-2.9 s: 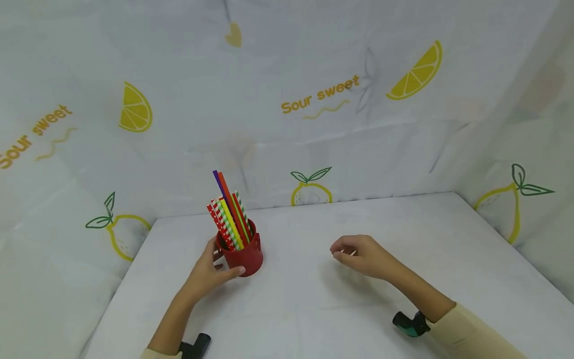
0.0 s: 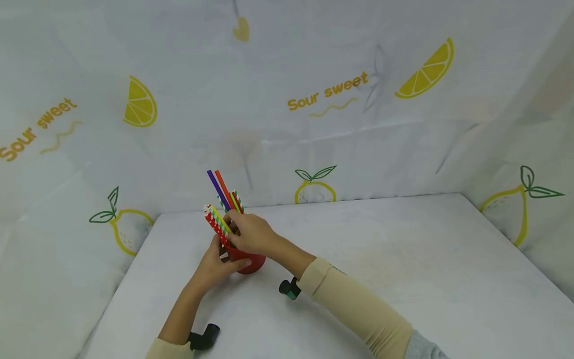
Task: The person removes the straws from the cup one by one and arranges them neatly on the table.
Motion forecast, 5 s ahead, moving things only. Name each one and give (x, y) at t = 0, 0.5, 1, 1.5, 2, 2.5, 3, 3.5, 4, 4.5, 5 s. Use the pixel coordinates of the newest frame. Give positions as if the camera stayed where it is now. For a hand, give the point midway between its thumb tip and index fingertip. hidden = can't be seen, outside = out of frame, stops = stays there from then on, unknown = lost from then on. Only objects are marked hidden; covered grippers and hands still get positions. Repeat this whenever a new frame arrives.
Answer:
yellow straw: (225, 226) (227, 229) (226, 230) (224, 221) (234, 207) (242, 199) (255, 190) (269, 198) (277, 217) (287, 226) (291, 230)
right hand: (231, 231) (232, 237) (236, 241) (235, 234) (239, 214) (246, 202) (259, 191) (273, 197) (282, 215) (292, 224) (299, 227)

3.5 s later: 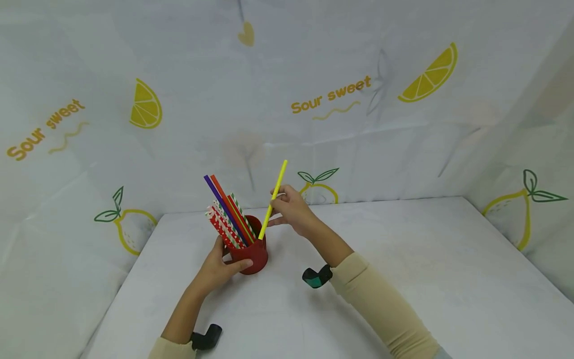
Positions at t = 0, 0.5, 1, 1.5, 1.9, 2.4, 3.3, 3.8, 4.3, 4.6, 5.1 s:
yellow straw: (274, 199) (280, 220) (290, 228) (293, 231) (295, 230) (293, 230) (292, 235) stops
right hand: (276, 198) (284, 216) (294, 225) (301, 228) (303, 226) (303, 225) (297, 212) (272, 211) (249, 228) (237, 234) (234, 235)

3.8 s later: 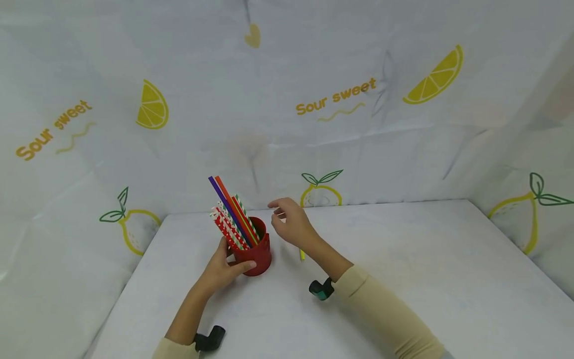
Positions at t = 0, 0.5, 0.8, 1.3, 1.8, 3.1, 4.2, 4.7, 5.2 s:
red polka-dot straw: (229, 230) (229, 230) (229, 230) (228, 231) (230, 232) (236, 224) (245, 216) (263, 208) (277, 212)
right hand: (276, 212) (253, 229) (241, 235) (238, 236) (241, 237) (242, 230) (248, 220) (266, 207) (285, 205)

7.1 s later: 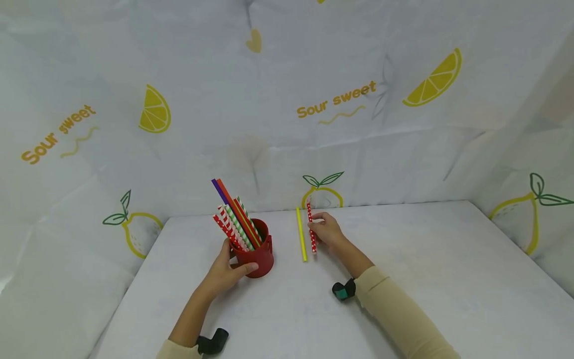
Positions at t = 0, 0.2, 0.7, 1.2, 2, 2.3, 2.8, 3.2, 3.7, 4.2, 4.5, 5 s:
right hand: (316, 222) (316, 226) (316, 227) (318, 229) (319, 227) (319, 226) (307, 214) (285, 208) (261, 221) (240, 229) (242, 230) (243, 238)

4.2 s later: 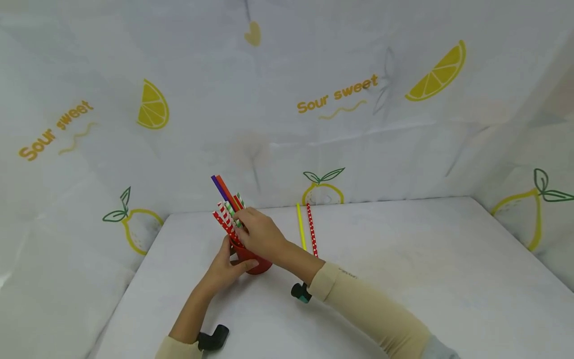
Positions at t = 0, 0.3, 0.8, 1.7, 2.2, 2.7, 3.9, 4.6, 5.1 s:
light green striped straw: (235, 217) (235, 217) (233, 224) (235, 228) (235, 225) (239, 219) (277, 202) (303, 212) (314, 217)
right hand: (240, 226) (242, 227) (243, 236) (248, 241) (246, 240) (245, 231) (278, 201) (307, 209) (318, 212)

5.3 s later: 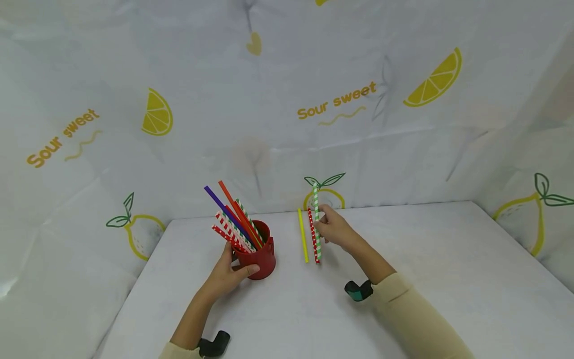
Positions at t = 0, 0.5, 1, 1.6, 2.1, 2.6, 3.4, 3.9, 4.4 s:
light green striped straw: (317, 223) (325, 230) (327, 234) (326, 235) (326, 235) (325, 235) (324, 230) stops
right hand: (322, 217) (329, 224) (331, 230) (331, 231) (332, 232) (333, 233) (333, 230) (290, 220) (263, 226)

